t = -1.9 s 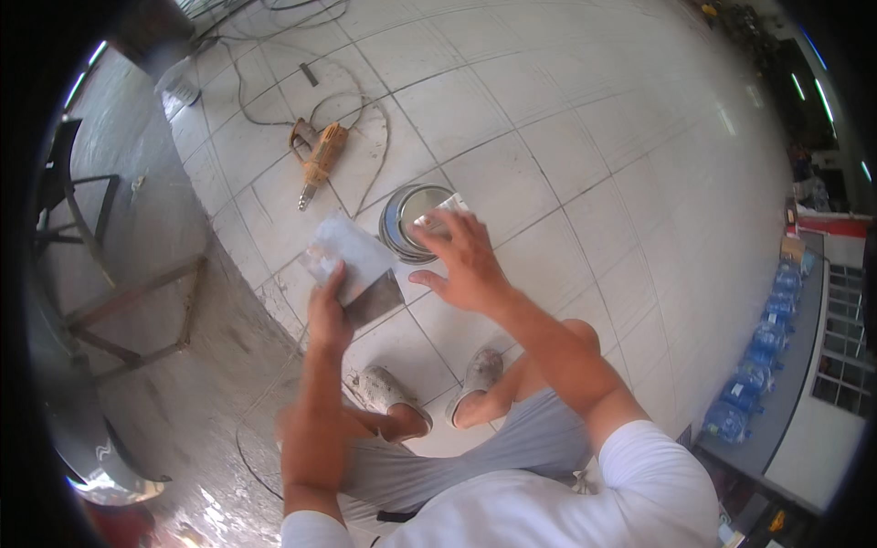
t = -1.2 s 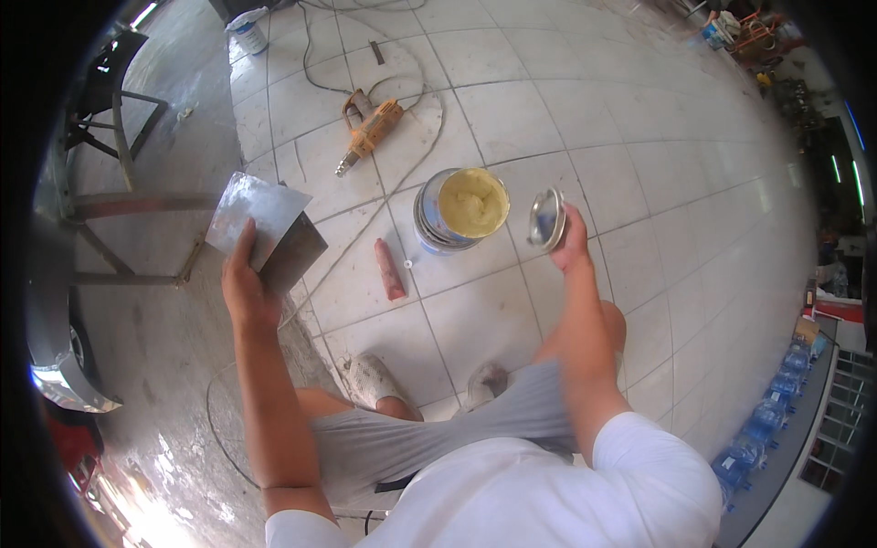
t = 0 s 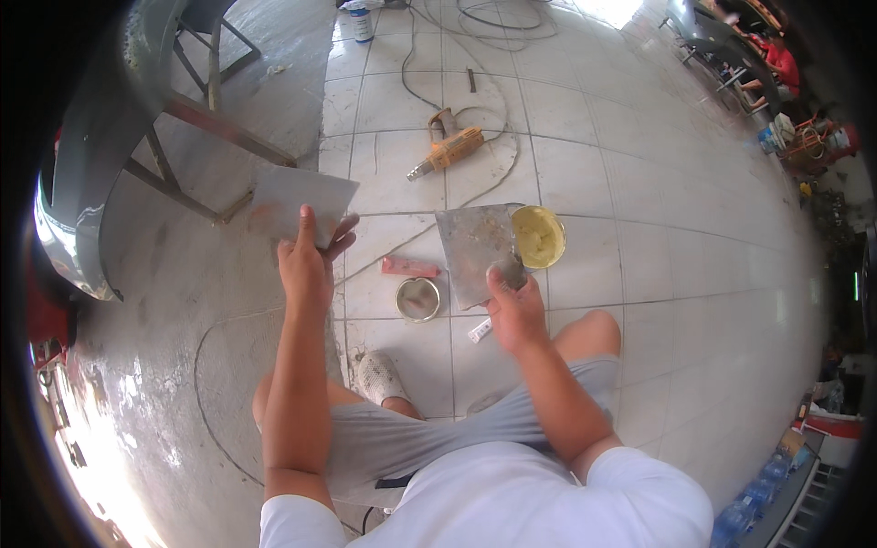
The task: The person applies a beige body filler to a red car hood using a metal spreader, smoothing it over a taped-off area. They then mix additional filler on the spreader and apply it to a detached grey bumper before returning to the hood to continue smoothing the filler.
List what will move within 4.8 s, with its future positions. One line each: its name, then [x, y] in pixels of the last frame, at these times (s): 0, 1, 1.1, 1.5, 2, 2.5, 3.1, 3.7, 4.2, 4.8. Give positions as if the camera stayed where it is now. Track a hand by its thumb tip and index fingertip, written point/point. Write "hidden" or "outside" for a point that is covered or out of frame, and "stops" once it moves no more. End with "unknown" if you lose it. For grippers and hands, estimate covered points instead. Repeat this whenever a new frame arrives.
small white hardener tube: [481, 330] [481, 330] [481, 330] [481, 330] [481, 330] [481, 330] [481, 330] [481, 330] [485, 314] [447, 188]
metal mixing plate with orange stain: [303, 207] [405, 224] [419, 224] [452, 232] [513, 227] [463, 212] [417, 209] [388, 207] [369, 229] [382, 225]
smudged metal filler spreader: [481, 252] [536, 238] [555, 237] [590, 237] [570, 263] [519, 239] [486, 270] [411, 147] [391, 181] [395, 170]
left hand: [307, 206]/[323, 211] [404, 218]/[407, 221] [416, 220]/[419, 224] [448, 224]/[448, 219] [492, 217]/[500, 210] [451, 212]/[456, 200] [398, 214]/[403, 205] [359, 220]/[368, 204] [333, 236]/[344, 232] [369, 217]/[382, 222]
right hand: [491, 268]/[487, 251] [543, 237]/[537, 225] [555, 236]/[554, 223] [594, 239]/[594, 219] [582, 288]/[576, 248] [538, 276]/[510, 242] [512, 299]/[503, 258] [438, 301]/[432, 291] [476, 311]/[488, 311] [461, 200]/[449, 176]

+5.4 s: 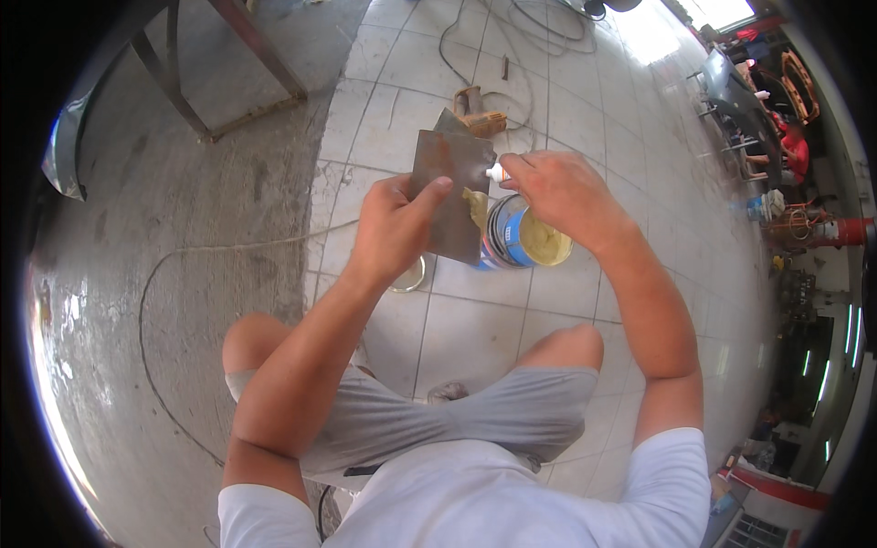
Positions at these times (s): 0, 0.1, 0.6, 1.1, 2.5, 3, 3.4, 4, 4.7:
small white hardener tube: [499, 171] [499, 175] [504, 183] [503, 191] hidden hidden hidden hidden hidden
metal mixing plate with orange stain: [449, 195] [452, 198] [459, 203] [463, 207] [509, 212] [854, 196] hidden hidden hidden
smudged metal filler spreader: [454, 125] [457, 127] [476, 143] [483, 146] [569, 214] [832, 384] hidden hidden hidden
left hand: [444, 181]/[439, 202] [449, 184]/[443, 202] [456, 188]/[453, 207] [461, 192]/[457, 210] [498, 182]/[508, 196] unknown
right hand: [511, 184]/[522, 177] [511, 187]/[522, 181] [524, 192]/[524, 184] [526, 200]/[528, 192] [568, 213]/[562, 199] [832, 399]/[833, 339] unknown

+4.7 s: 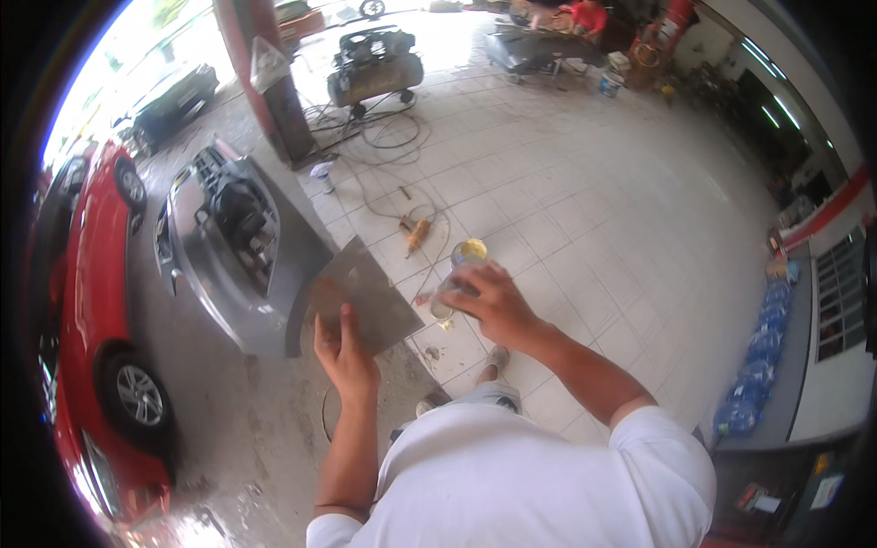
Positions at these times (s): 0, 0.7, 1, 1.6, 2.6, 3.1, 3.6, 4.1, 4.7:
metal mixing plate with orange stain: [363, 297] [376, 348] [409, 336] [452, 335] [443, 368] [445, 369] [447, 370] [445, 340] [421, 333]
smudged metal filler spreader: [452, 293] [501, 301] [526, 307] [487, 365] [472, 381] [469, 379] [459, 371] [472, 356] [472, 344]
left hand: [347, 311]/[342, 293] [358, 354]/[358, 348] [395, 338]/[394, 333] [442, 333]/[438, 327] [441, 367]/[440, 365] [443, 368]/[441, 366] [442, 368]/[441, 365] [439, 339]/[438, 332] [415, 330]/[419, 322]
right hand: [472, 308]/[436, 304] [507, 313]/[505, 277] [528, 318]/[532, 289] [495, 368]/[484, 357] [473, 380]/[478, 375] [470, 378]/[476, 372] [458, 376]/[460, 369] [472, 364]/[467, 356] [471, 351]/[473, 335]

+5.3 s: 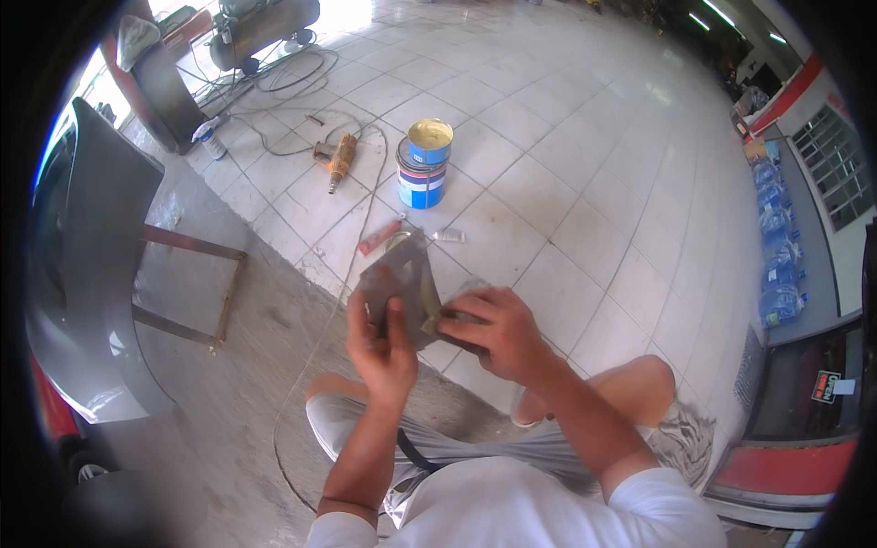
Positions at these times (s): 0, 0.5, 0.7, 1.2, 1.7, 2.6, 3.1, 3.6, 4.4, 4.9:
metal mixing plate with orange stain: [403, 292] [402, 324] [392, 312] [358, 315] [366, 320] [404, 365] [388, 343] [360, 302] hidden hidden
smudged metal filler spreader: [466, 314] [491, 284] [463, 311] [458, 335] [428, 327] [475, 343] [425, 321] [441, 265] hidden hidden
left hand: [387, 300]/[367, 276] [381, 321]/[367, 304] [373, 322]/[352, 303] [360, 328]/[332, 304] [332, 332]/[317, 313] [391, 365]/[384, 363] [376, 349]/[366, 345] [350, 307]/[339, 298] unknown
right hand: [473, 342]/[441, 327] [498, 308]/[463, 303] [479, 341]/[442, 338] [472, 357]/[428, 354] [441, 349]/[401, 343] [477, 344]/[484, 323] [437, 333]/[425, 312] [460, 283]/[426, 285] unknown

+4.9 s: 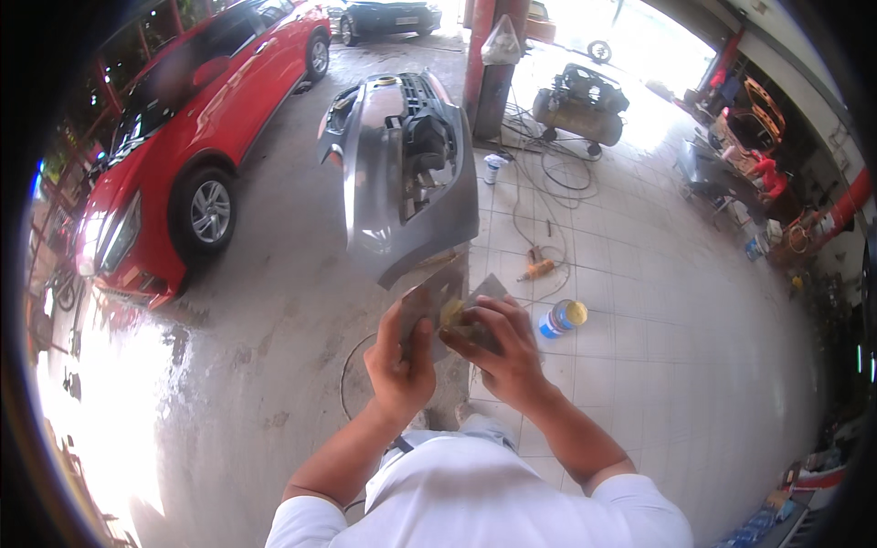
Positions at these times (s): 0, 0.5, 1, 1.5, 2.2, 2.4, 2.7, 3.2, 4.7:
metal mixing plate with orange stain: [432, 304] [315, 369] [304, 424] [184, 442] [108, 404] [89, 373] [90, 340] [110, 333] [98, 311]
smudged metal filler spreader: [481, 312] [418, 377] [331, 391] [207, 393] [129, 378] [127, 359] [121, 329] [122, 310] [118, 293]
left hand: [407, 317]/[394, 293] [318, 395]/[285, 378] [297, 438]/[279, 426] [176, 451]/[169, 438] [109, 414]/[102, 412] [91, 378]/[86, 377] [88, 348]/[85, 349] [106, 339]/[104, 337] [96, 320]/[90, 314]
right hand: [476, 358]/[444, 349] [440, 401]/[409, 421] [360, 406]/[322, 418] [235, 412]/[202, 426] [150, 394]/[131, 408] [140, 362]/[123, 378] [132, 340]/[114, 348] [131, 319]/[112, 313] [128, 317]/[112, 319]

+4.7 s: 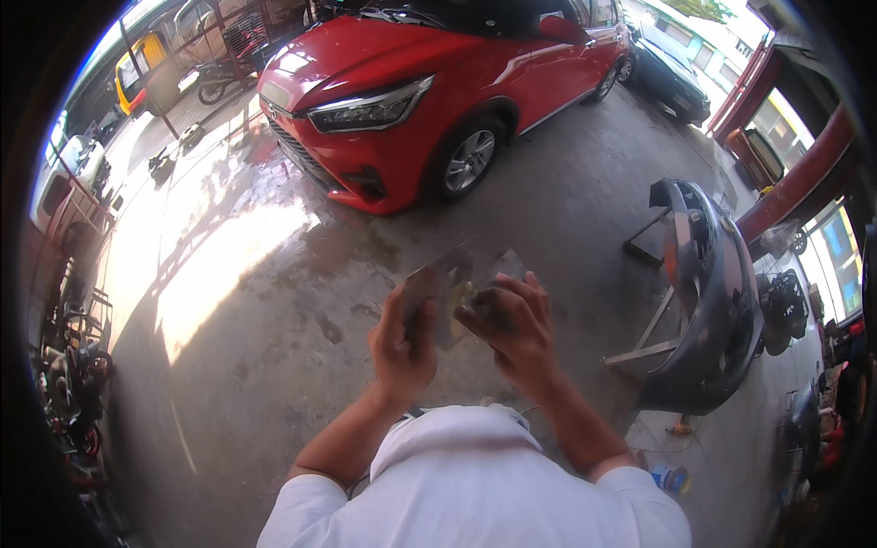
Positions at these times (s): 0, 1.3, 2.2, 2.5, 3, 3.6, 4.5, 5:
metal mixing plate with orange stain: [438, 296] [442, 301] [427, 277] [453, 261] [478, 304] [497, 291] [434, 286] [392, 262]
smudged metal filler spreader: [495, 290] [509, 269] [487, 329] [508, 316] [566, 296] [570, 296] [503, 317] [460, 327]
left hand: [413, 303]/[401, 277] [430, 309]/[423, 282] [409, 275]/[392, 253] [435, 261]/[415, 235] [465, 280]/[455, 250] [475, 282]/[472, 253] [433, 289]/[423, 262] [376, 274]/[361, 249]
right hand: [485, 341]/[455, 325] [511, 300]/[481, 281] [486, 359]/[461, 344] [495, 343]/[470, 327] [547, 316]/[529, 297] [548, 330]/[534, 305] [495, 346]/[469, 328] [452, 353]/[426, 342]

